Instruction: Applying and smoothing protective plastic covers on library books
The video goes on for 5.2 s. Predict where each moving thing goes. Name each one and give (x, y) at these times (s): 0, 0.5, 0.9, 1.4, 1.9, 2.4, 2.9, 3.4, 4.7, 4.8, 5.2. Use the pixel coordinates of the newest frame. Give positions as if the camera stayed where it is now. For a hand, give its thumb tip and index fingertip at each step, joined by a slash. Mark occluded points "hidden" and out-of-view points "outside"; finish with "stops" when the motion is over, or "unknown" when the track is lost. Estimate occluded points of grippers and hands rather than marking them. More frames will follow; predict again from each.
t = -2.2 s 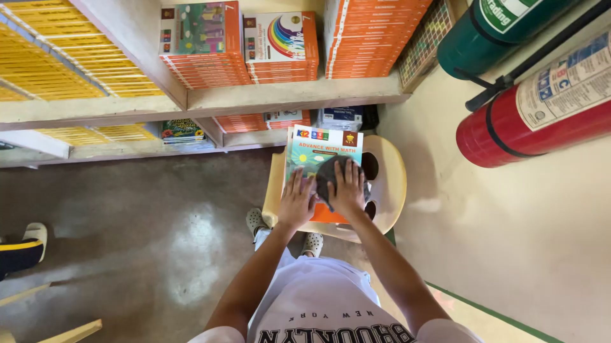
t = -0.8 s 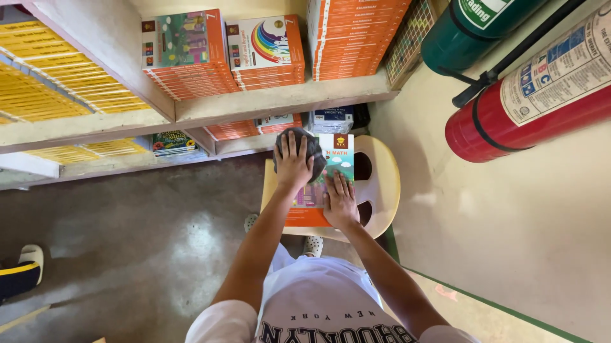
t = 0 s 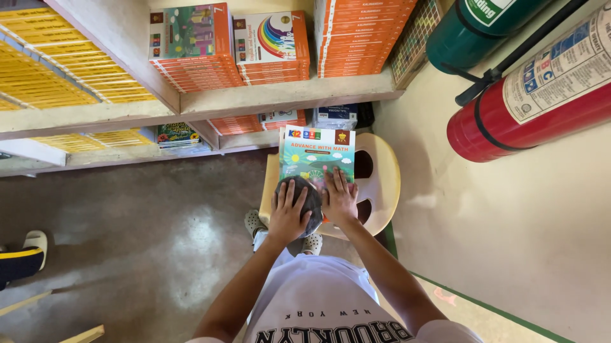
dark gray cloth: (298, 207) (301, 154) (301, 155) (298, 202) (300, 187) (301, 144) (301, 181) (298, 209) (300, 205) (299, 209) (301, 186)
left hand: (311, 213)/(307, 188) (315, 158)/(310, 136) (317, 159)/(312, 137) (313, 208)/(312, 186) (316, 191)/(317, 169) (315, 147)/(308, 126) (312, 187)/(307, 163) (313, 216)/(310, 191) (316, 211)/(316, 189) (314, 215)/(315, 194) (317, 190)/(318, 168)

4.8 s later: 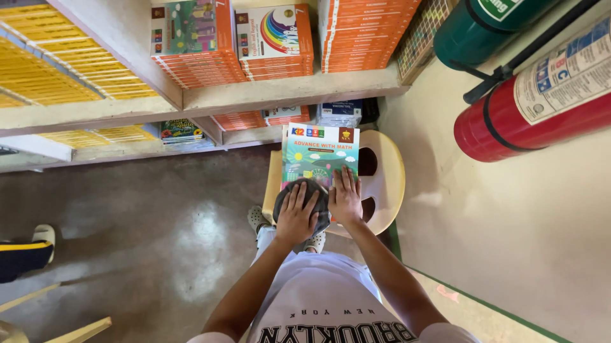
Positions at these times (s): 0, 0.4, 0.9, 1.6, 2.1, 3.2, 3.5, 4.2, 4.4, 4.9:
dark gray cloth: (302, 207) (304, 184) (304, 139) (301, 210) (324, 175) (299, 194) (297, 210) (303, 142) (302, 147) (305, 203)
left hand: (317, 213)/(319, 191) (320, 188)/(321, 166) (320, 141)/(316, 120) (316, 217)/(318, 194) (340, 186)/(345, 170) (312, 197)/(310, 174) (311, 216)/(309, 192) (317, 141)/(312, 119) (319, 148)/(317, 127) (323, 208)/(325, 186)

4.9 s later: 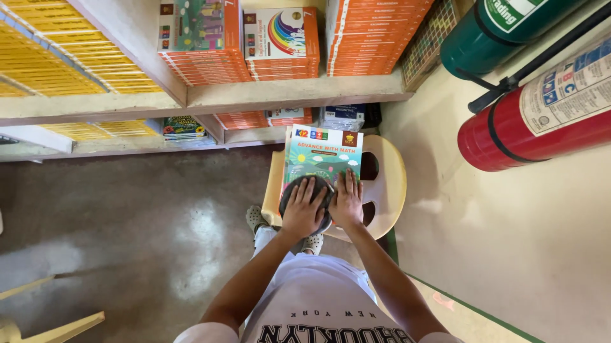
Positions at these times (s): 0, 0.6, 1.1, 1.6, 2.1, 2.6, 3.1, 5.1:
dark gray cloth: (306, 204) (306, 171) (306, 148) (305, 190) (304, 197) (308, 149) (310, 181) hidden
left hand: (324, 210)/(327, 188) (322, 172)/(325, 153) (323, 150)/(323, 129) (320, 194)/(322, 173) (321, 201)/(324, 179) (325, 151)/(323, 130) (326, 183)/(327, 163) (349, 206)/(356, 200)

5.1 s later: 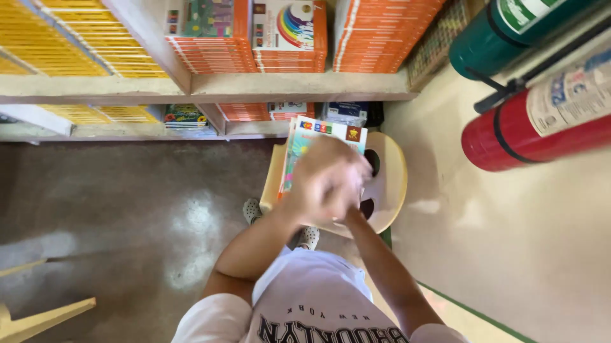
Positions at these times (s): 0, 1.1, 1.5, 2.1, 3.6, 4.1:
dark gray cloth: hidden (343, 144) (342, 164) (339, 190) (337, 203) (339, 163)
left hand: (347, 191)/(353, 186) (314, 188)/(315, 167) stops
right hand: (326, 180)/(336, 161) (328, 141)/(344, 120) (328, 163)/(344, 142) (327, 190)/(340, 168) (324, 204)/(334, 180) (327, 165)/(339, 142)

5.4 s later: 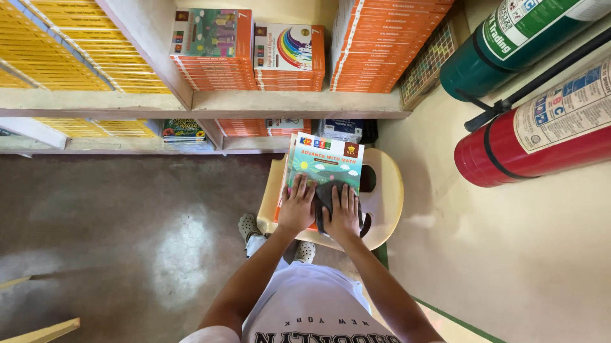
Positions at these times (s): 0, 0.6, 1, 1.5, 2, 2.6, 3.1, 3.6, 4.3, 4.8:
dark gray cloth: (337, 208) (338, 179) (338, 155) (338, 182) (338, 210) (341, 162) (341, 159) (338, 206) (338, 173) (344, 158)
right hand: (323, 209)/(334, 186) (324, 181)/(334, 157) (325, 153)/(336, 133) (327, 181)/(334, 160) (322, 208)/(327, 186) (329, 160)/(340, 140) (329, 156)/(342, 137) (323, 205)/(331, 181) (328, 171)/(338, 151) (333, 152)/(343, 134)

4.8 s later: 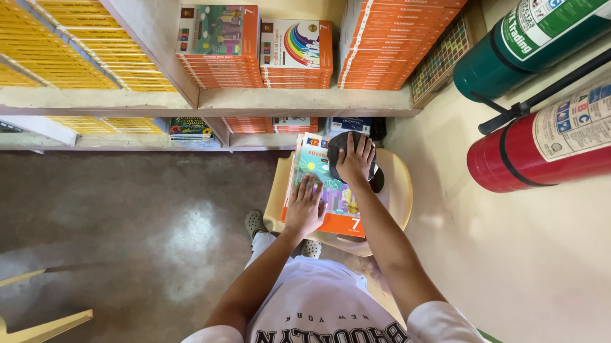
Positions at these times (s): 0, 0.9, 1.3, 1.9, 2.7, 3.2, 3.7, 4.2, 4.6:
dark gray cloth: (351, 157) (347, 219) (346, 208) (351, 165) (347, 191) (346, 222) (349, 168) (343, 171) (342, 224)
right hand: (340, 151)/(350, 133) (333, 218)/(342, 195) (334, 206)/(343, 184) (340, 162)/(350, 143) (335, 190)/(345, 168) (331, 221)/(338, 197) (337, 167)/(347, 147) (330, 169)/(336, 148) (327, 225)/(334, 200)

